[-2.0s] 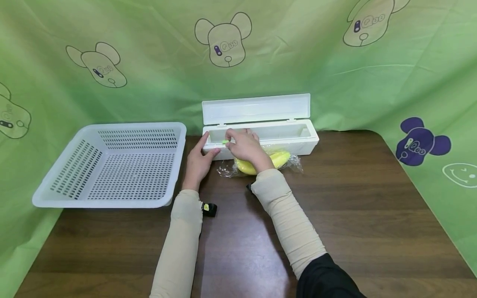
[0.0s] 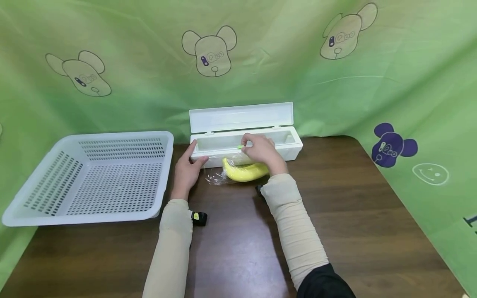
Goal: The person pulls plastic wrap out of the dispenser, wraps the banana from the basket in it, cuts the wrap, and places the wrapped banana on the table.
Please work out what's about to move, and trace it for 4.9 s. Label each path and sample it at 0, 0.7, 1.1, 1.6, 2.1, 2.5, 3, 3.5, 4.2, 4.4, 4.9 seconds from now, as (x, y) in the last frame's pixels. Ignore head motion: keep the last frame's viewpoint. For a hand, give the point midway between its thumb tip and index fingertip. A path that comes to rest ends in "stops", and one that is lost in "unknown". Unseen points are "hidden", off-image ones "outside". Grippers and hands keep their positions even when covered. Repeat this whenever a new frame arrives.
small green slide cutter: (241, 147) (247, 146) (252, 146) (262, 144) (269, 144) (274, 143) (275, 143) (283, 142) (288, 142) stops
right hand: (255, 149) (262, 148) (268, 147) (278, 145) (284, 146) (290, 145) (292, 145) (299, 144) (305, 143) stops

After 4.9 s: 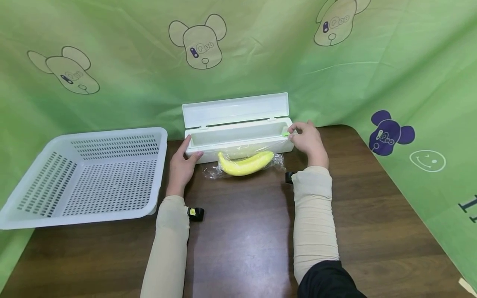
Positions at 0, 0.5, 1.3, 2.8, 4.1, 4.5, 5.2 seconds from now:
left hand: (208, 142) (207, 141) (207, 141) (211, 155) (215, 168) (216, 169) (215, 163)
right hand: (303, 134) (304, 134) (311, 134) (297, 139) (305, 167) (298, 172) (278, 155)

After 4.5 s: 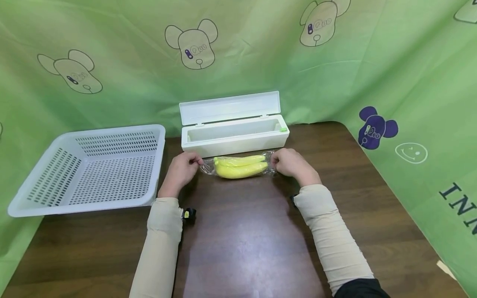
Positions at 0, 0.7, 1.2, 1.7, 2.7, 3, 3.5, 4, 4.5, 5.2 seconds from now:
yellow banana bunch: (241, 167) (239, 166) (237, 167) (238, 166) (235, 166) (234, 166) (234, 165) (235, 164) (236, 168) (226, 162)
clear plastic wrap sheet: (239, 164) (237, 163) (236, 163) (237, 163) (234, 163) (233, 164) (234, 163) (235, 162) (236, 166) (226, 159)
left hand: (211, 164) (210, 158) (217, 163) (228, 164) (222, 173) (215, 181) (213, 149) (226, 154) (225, 155) (198, 125)
right hand: (289, 166) (269, 150) (249, 167) (248, 166) (246, 165) (247, 166) (246, 166) (246, 161) (252, 173) (238, 165)

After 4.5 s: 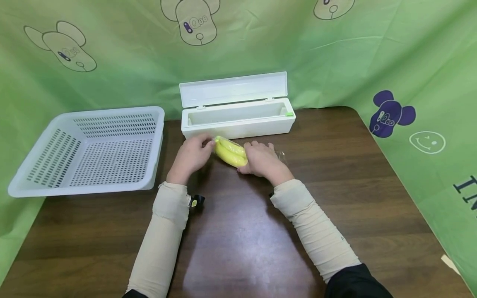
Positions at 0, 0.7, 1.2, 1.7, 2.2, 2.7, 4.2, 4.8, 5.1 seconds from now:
yellow banana bunch: (238, 156) (228, 149) (217, 155) (220, 153) (221, 150) (222, 147) stops
clear plastic wrap sheet: (238, 153) (228, 146) (217, 153) (220, 151) (221, 147) (222, 145) stops
left hand: (227, 141) (198, 109) (215, 118) (223, 125) (214, 120) (208, 116) (220, 117) (211, 117) (209, 117)
right hand: (254, 160) (240, 152) (231, 156) (229, 153) (230, 150) stops

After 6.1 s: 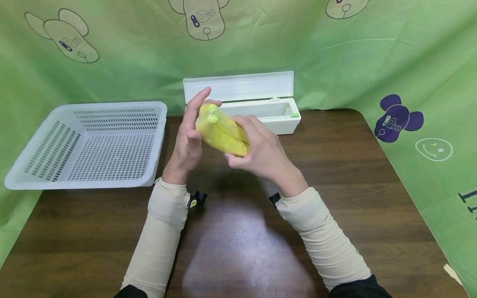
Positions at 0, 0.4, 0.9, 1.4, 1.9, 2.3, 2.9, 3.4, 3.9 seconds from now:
yellow banana bunch: (230, 137) (233, 134) (229, 138) (227, 135) (231, 132) (239, 134) (264, 144) (261, 145) hidden
clear plastic wrap sheet: (230, 134) (233, 131) (229, 136) (227, 132) (232, 130) (239, 131) (264, 142) (261, 143) hidden
left hand: (214, 108) (225, 107) (225, 105) (220, 103) (212, 101) (218, 103) (243, 117) (242, 118) unknown
right hand: (242, 139) (247, 136) (243, 139) (243, 137) (244, 128) (260, 123) (307, 135) (297, 137) unknown

